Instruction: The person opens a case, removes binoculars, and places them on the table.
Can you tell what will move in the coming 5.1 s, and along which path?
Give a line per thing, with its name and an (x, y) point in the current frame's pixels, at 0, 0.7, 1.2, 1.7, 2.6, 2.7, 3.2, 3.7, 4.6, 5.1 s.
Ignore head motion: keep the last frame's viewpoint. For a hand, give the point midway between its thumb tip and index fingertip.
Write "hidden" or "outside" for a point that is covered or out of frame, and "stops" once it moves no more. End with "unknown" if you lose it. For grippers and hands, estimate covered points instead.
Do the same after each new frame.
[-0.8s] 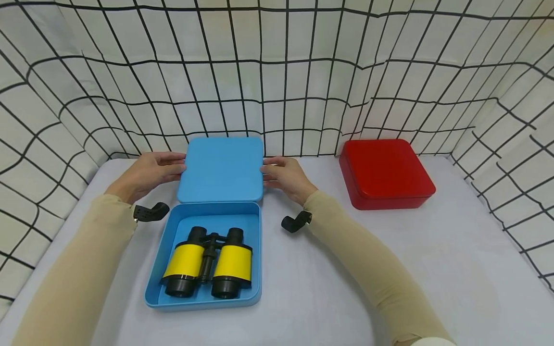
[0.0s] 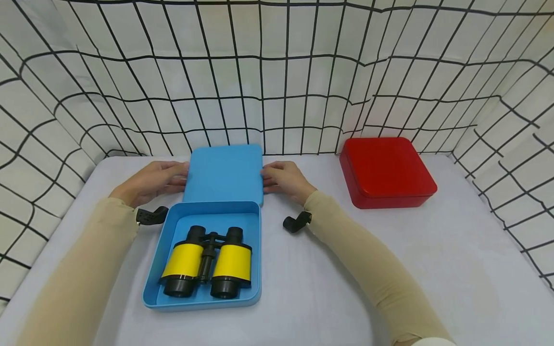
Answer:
left hand: (181, 165) (176, 160) (178, 162) (177, 164) (166, 191) (166, 194) (167, 202) (163, 208) (156, 222) (155, 226)
right hand: (251, 171) (256, 162) (254, 167) (253, 172) (252, 181) (252, 182) (243, 191) (224, 210) (192, 250) (188, 262)

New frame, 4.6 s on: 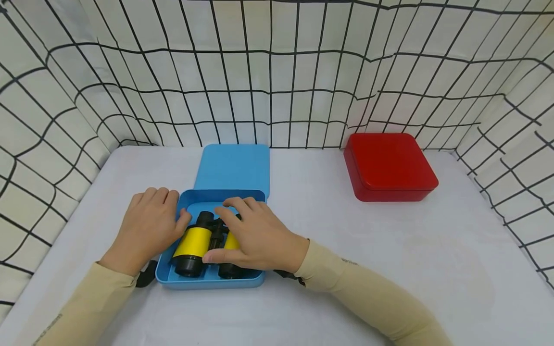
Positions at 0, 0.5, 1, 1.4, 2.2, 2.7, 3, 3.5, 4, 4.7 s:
right hand: (202, 233) (198, 245) (199, 248) (201, 244) (202, 238) stops

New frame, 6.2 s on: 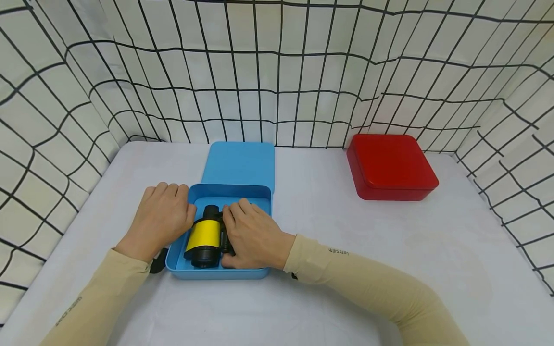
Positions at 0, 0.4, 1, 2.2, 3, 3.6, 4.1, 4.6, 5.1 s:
yellow and black binoculars: (224, 235) (224, 236) (225, 235) (226, 228) (225, 224) (224, 222) (226, 219) (229, 218) (231, 219)
right hand: (212, 232) (213, 232) (213, 233) (214, 223) (213, 221) (213, 218) (213, 214) (217, 214) (219, 214)

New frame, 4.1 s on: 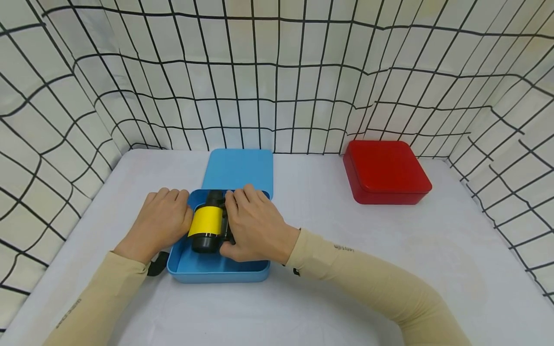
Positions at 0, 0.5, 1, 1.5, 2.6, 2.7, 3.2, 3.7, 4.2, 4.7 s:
yellow and black binoculars: (226, 222) (229, 222) (231, 222) (237, 222) (253, 222) (254, 221) (270, 220) (287, 218) (300, 217) (308, 220)
right hand: (214, 218) (218, 217) (220, 217) (225, 217) (241, 215) (243, 214) (257, 213) (274, 212) (287, 211) (294, 215)

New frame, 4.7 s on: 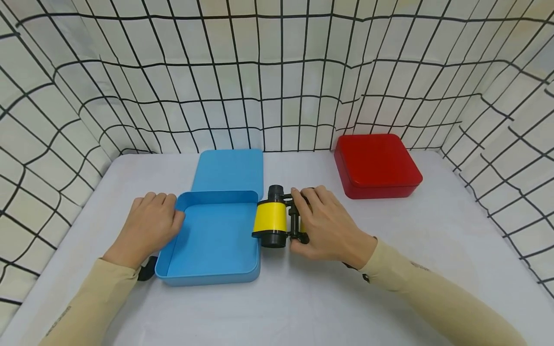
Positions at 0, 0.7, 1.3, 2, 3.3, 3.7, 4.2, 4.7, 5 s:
yellow and black binoculars: (293, 218) (302, 226) (304, 232) (304, 231) (299, 235) stops
left hand: (164, 214) (165, 214) (165, 214) (165, 214) (164, 214) (170, 206) (182, 184) (203, 170) (221, 157)
right hand: (281, 214) (289, 222) (290, 228) (291, 229) (285, 231) (282, 225) (316, 197) (353, 183) (368, 177)

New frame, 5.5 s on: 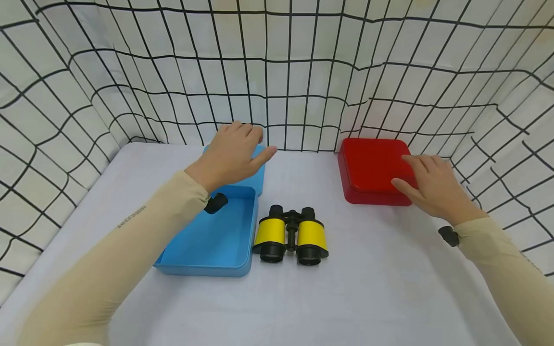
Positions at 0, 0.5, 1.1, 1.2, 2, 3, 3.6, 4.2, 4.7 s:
red square box: (380, 171) (380, 171) (380, 171) (380, 171) (380, 171) (381, 170) (381, 174) (381, 179) (382, 184)
left hand: (257, 148) (285, 148) (317, 156) (323, 159) (338, 169) (343, 176) (344, 183) (343, 187) (343, 193)
right hand: (387, 170) (394, 168) (401, 167) (401, 168) (403, 166) (396, 170) (395, 174) (395, 179) (396, 185)

